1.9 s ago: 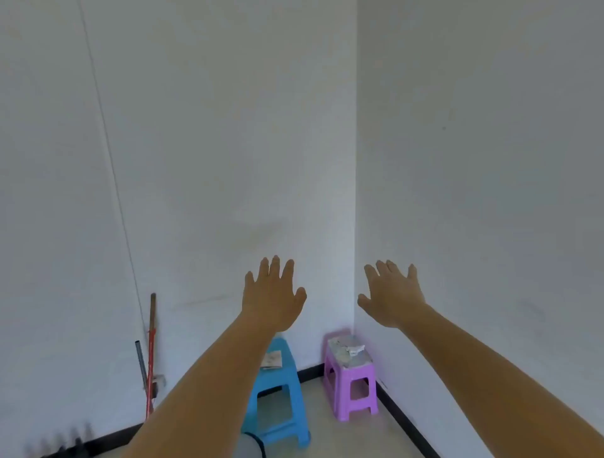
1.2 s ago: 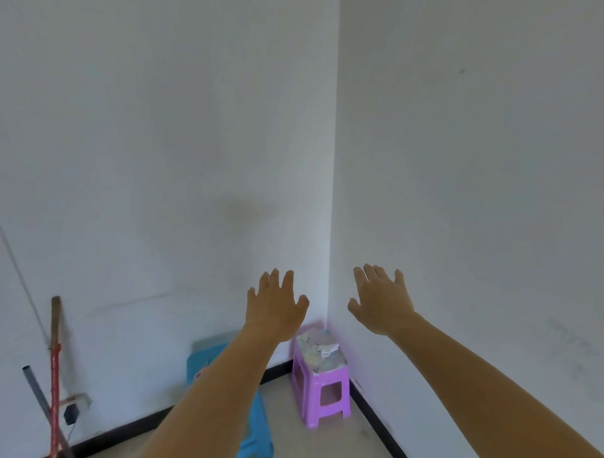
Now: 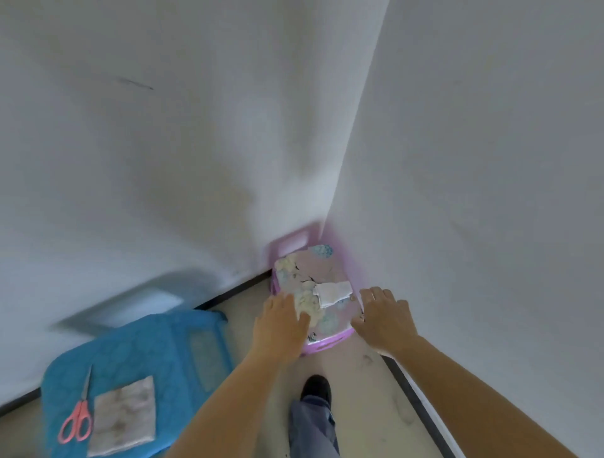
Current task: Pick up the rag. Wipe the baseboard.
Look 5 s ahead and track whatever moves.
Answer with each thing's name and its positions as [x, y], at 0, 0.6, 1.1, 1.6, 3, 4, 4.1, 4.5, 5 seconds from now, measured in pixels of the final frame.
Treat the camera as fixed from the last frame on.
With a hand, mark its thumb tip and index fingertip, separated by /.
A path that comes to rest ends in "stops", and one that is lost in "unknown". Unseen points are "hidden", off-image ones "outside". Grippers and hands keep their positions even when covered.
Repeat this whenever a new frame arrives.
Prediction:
white rag: [333, 294] [333, 294] [347, 300] outside hidden hidden hidden hidden hidden
left hand: [303, 310]/[292, 297] [310, 315]/[299, 291] [323, 299]/[319, 290] [443, 404]/[449, 423] unknown
right hand: [356, 309]/[360, 291] [345, 307]/[341, 290] [352, 310]/[351, 317] outside unknown

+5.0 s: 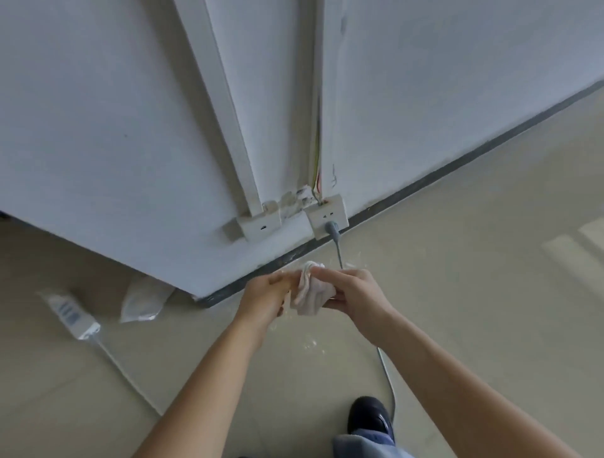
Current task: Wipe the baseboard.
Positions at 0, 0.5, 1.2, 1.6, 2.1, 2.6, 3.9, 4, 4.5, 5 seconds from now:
white rag: [311, 289] [261, 322] [209, 326] [206, 308] [204, 324] [246, 293] [227, 309] [204, 321] [222, 310] [279, 275]
left hand: [304, 274]/[308, 284] [259, 307]/[254, 308] [201, 291]/[195, 305] [200, 287]/[195, 296] [198, 286]/[196, 286] [198, 284]/[197, 286] [198, 284]/[198, 292] [198, 284]/[198, 291] [198, 285]/[197, 294] [215, 293]/[199, 291]
right hand: [310, 275]/[307, 289] [263, 311]/[260, 319] [216, 325]/[211, 328] [209, 311]/[203, 309] [207, 324]/[201, 323] [245, 298]/[235, 294] [230, 307]/[221, 306] [209, 320]/[204, 320] [224, 308]/[218, 307] [276, 275]/[272, 271]

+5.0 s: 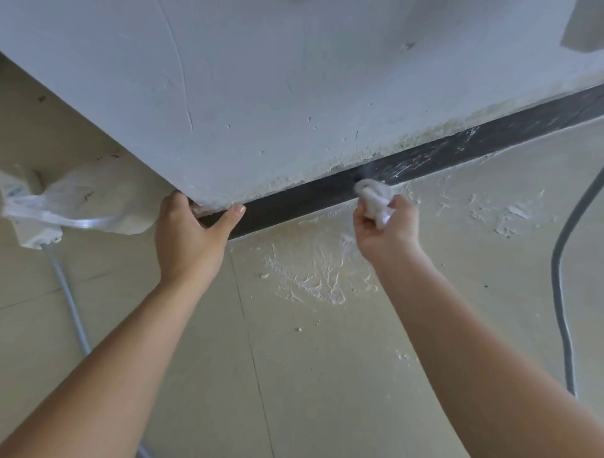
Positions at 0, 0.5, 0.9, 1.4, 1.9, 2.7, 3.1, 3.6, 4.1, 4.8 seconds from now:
white rag: [376, 199] [354, 199] [271, 244] [309, 220] [396, 174] [415, 190] [430, 169] [368, 181] [333, 190] [442, 257]
left hand: [239, 205]/[208, 196] [234, 198]/[199, 191] [232, 206]/[199, 199] [229, 198]/[197, 188] [226, 198]/[193, 193] [227, 198]/[193, 192] [226, 198]/[194, 195] [227, 197]/[193, 193] [227, 197]/[194, 195] [241, 211]/[237, 227]
right hand: [370, 197]/[361, 188] [360, 197]/[359, 194] [276, 238]/[276, 238] [299, 218]/[295, 209] [395, 178]/[382, 173] [417, 190]/[397, 183] [430, 174]/[419, 164] [374, 182]/[361, 179] [343, 188]/[341, 189] [462, 231]/[448, 239]

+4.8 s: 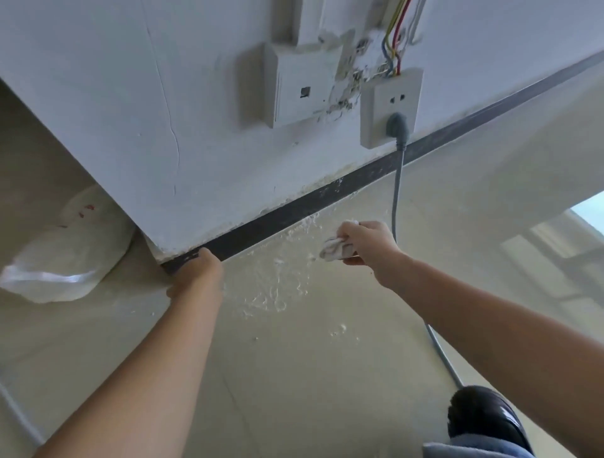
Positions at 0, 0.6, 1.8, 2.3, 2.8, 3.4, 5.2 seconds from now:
white rag: [338, 249] [389, 206] [318, 202] [337, 215] [362, 190] [350, 185] [417, 159]
left hand: [199, 251]/[193, 267] [284, 216]/[291, 218] [274, 202]/[277, 212] [276, 199]/[279, 214] [277, 198]/[282, 214] [276, 200]/[279, 213] [336, 178]/[340, 183]
right hand: [344, 233]/[338, 239] [388, 195]/[386, 199] [324, 202]/[325, 200] [339, 210]/[334, 208] [367, 187]/[361, 187] [350, 185]/[345, 180] [415, 161]/[417, 158]

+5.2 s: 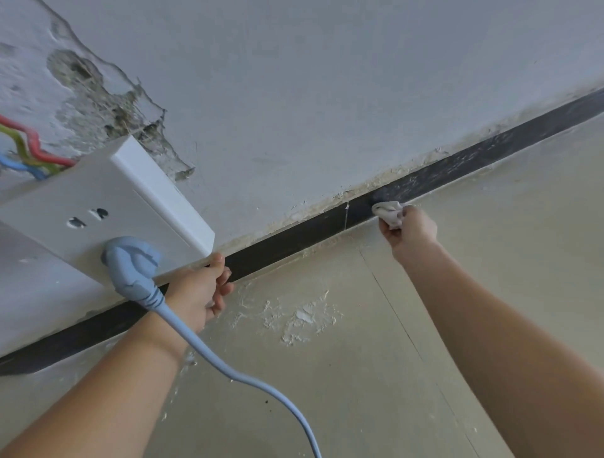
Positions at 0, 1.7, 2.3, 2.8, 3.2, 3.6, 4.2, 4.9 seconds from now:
white rag: [389, 213] [458, 180] [423, 217] [335, 272] [285, 256] [357, 218] [340, 232] [413, 219]
left hand: [224, 255]/[227, 264] [226, 267]/[231, 293] [303, 274]/[309, 279] [248, 245]/[261, 261] [250, 243]/[261, 259] [255, 237]/[253, 264] [235, 257]/[237, 263] [325, 203]/[341, 221]
right hand: [385, 215]/[388, 213] [466, 158]/[453, 167] [422, 198]/[415, 214] [339, 253]/[336, 258] [290, 253]/[283, 250] [356, 217]/[346, 213] [347, 230]/[338, 228] [414, 213]/[409, 214]

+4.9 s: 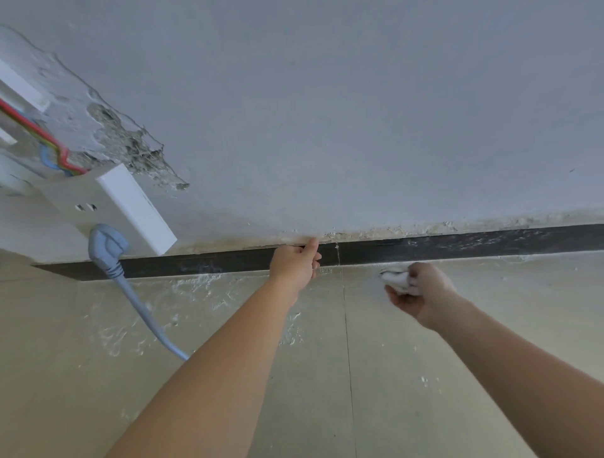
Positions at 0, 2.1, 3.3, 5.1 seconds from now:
white rag: [399, 281] [522, 254] [428, 249] [580, 248]
left hand: [313, 237]/[320, 259] [312, 236]/[323, 254] [379, 233]/[385, 258] [397, 229]/[397, 254]
right hand: [404, 276]/[396, 275] [523, 252]/[534, 247] [432, 252]/[436, 247] [601, 247]/[584, 244]

